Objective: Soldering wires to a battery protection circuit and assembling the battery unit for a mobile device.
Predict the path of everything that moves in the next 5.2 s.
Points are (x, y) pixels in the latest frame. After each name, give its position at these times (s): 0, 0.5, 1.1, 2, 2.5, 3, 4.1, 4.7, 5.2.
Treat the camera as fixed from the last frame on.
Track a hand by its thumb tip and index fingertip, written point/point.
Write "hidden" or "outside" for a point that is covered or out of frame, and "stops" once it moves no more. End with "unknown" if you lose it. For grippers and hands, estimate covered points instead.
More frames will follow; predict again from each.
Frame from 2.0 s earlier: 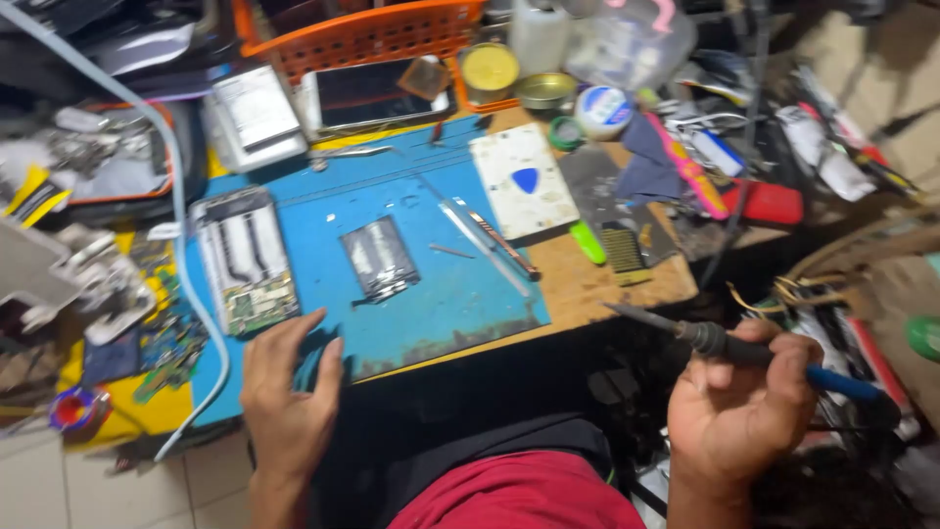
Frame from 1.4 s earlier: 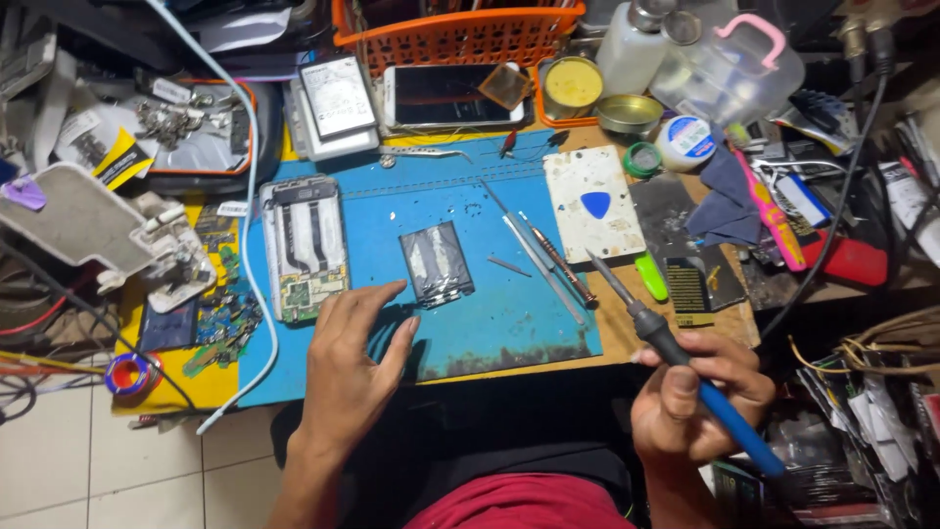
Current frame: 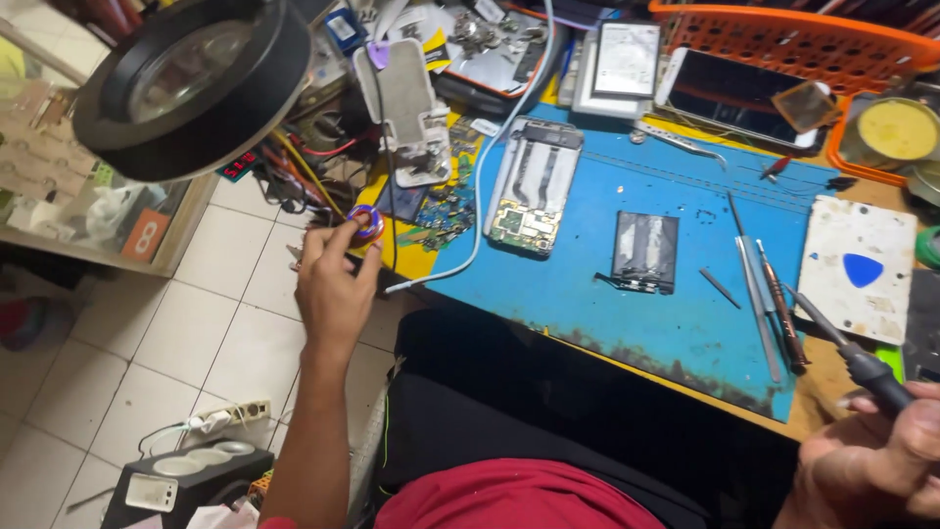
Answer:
blue-handled soldering iron: (911, 389) (894, 352) (723, 376) (715, 403) (696, 398) stops
purple and red solder wire spool: (364, 223) (366, 275) (597, 387) (591, 305) hidden hidden hidden hidden hidden
left hand: (375, 248)/(362, 218) (364, 285)/(363, 288) (596, 415)/(609, 387) (620, 287)/(611, 287) (619, 281)/(609, 283) (620, 283)/(611, 283) (622, 287)/(614, 284) stops

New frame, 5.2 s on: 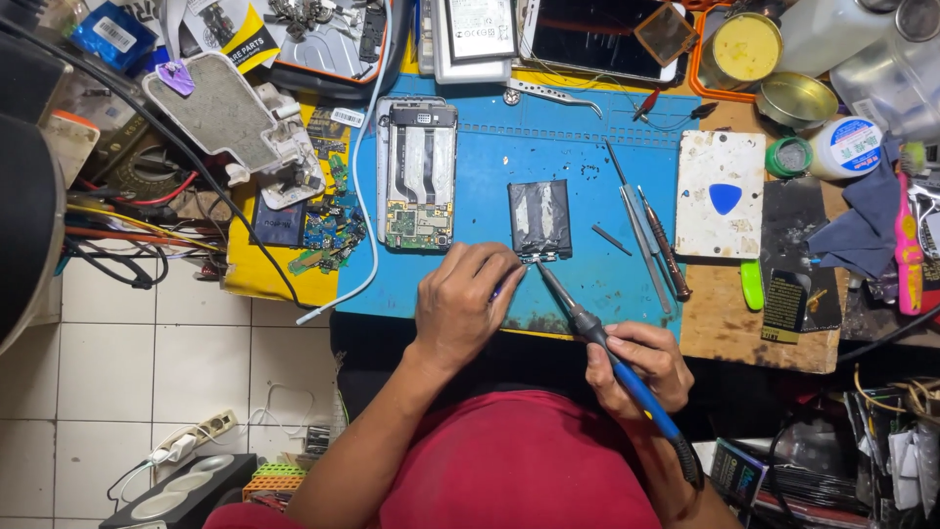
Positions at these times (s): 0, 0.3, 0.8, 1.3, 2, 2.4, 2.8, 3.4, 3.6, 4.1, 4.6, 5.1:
blue-handled soldering iron: (605, 348) (606, 350) (654, 349) (642, 336) (610, 349) (608, 349) (602, 350) stops
purple and red solder wire spool: hidden (494, 291) (503, 258) (506, 258) (504, 276) (497, 279) (497, 280) hidden hidden hidden hidden hidden
left hand: (522, 267)/(516, 264) (522, 267)/(517, 264) (531, 252)/(518, 229) (533, 248)/(522, 226) (526, 262)/(520, 256) stops
right hand: (589, 341)/(605, 341) (592, 342)/(607, 342) (649, 344)/(673, 346) (633, 331)/(657, 330) (594, 334)/(609, 338) (596, 332)/(608, 337) (590, 335)/(601, 338) (589, 333)/(601, 337) (590, 334)/(602, 336) (589, 333)/(602, 335) (588, 333)/(600, 336) (584, 337)/(595, 339)

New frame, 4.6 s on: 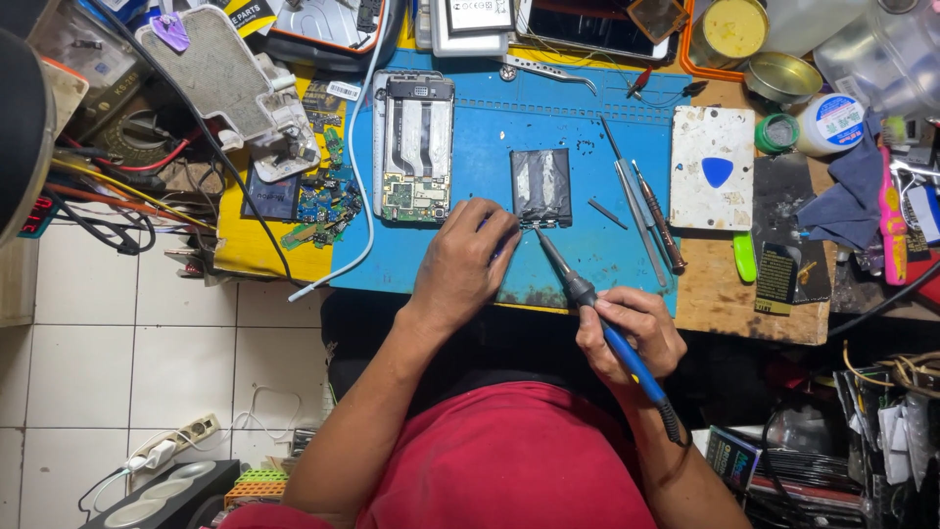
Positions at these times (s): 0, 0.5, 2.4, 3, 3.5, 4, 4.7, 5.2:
purple and red solder wire spool: hidden hidden (457, 251) hidden hidden hidden (478, 252) (488, 224)

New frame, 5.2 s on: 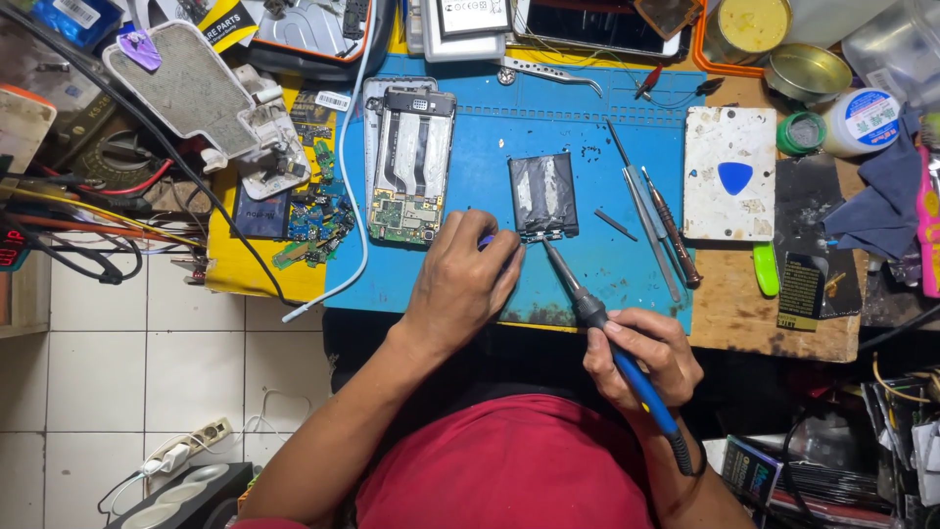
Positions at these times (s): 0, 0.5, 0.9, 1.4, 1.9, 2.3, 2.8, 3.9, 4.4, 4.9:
left hand: (519, 246)/(508, 246) (519, 249)/(510, 255) (518, 247)/(509, 256) (520, 246)/(511, 256) (520, 245)/(511, 256) (513, 251)/(506, 252) (526, 249)/(522, 236) stops

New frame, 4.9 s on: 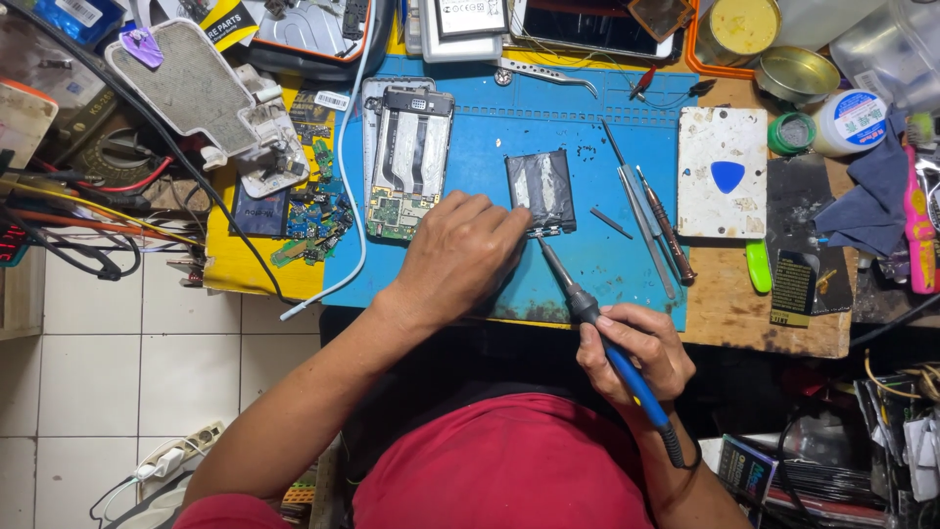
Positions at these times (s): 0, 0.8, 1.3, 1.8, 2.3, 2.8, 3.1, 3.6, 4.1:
left hand: (517, 236)/(514, 228) (510, 223)/(522, 216) (513, 224)/(523, 213) (518, 254)/(520, 241) (521, 265)/(522, 239) (519, 266)/(521, 234) (504, 229)/(503, 226) (511, 219)/(516, 220) (508, 220)/(514, 220)

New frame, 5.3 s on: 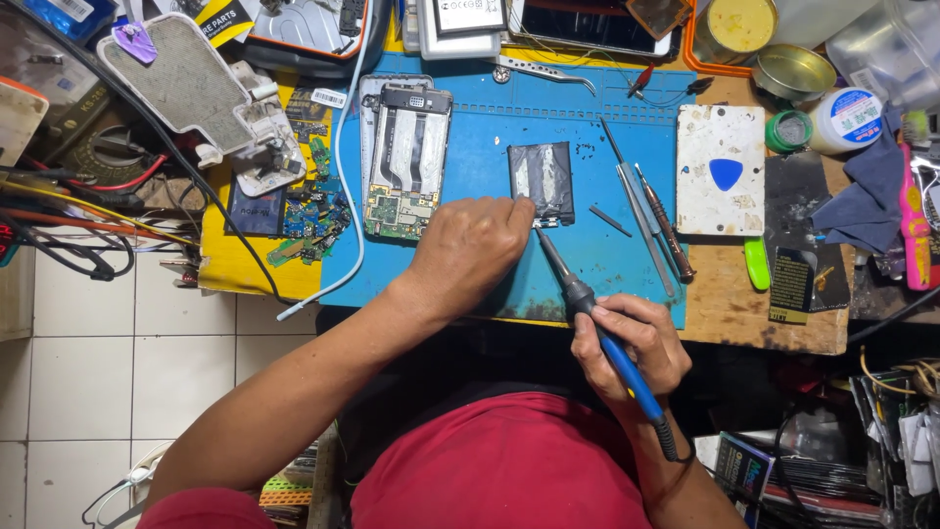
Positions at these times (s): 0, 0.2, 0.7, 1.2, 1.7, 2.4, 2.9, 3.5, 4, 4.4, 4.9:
left hand: (508, 214)/(515, 214) (515, 215)/(525, 212) (513, 242)/(519, 231) (520, 262)/(522, 228) (525, 264)/(522, 226) (524, 267)/(523, 223) (524, 267)/(523, 222) (518, 257)/(517, 227) (504, 226)/(506, 203) (508, 221)/(515, 189) (505, 214)/(523, 196)

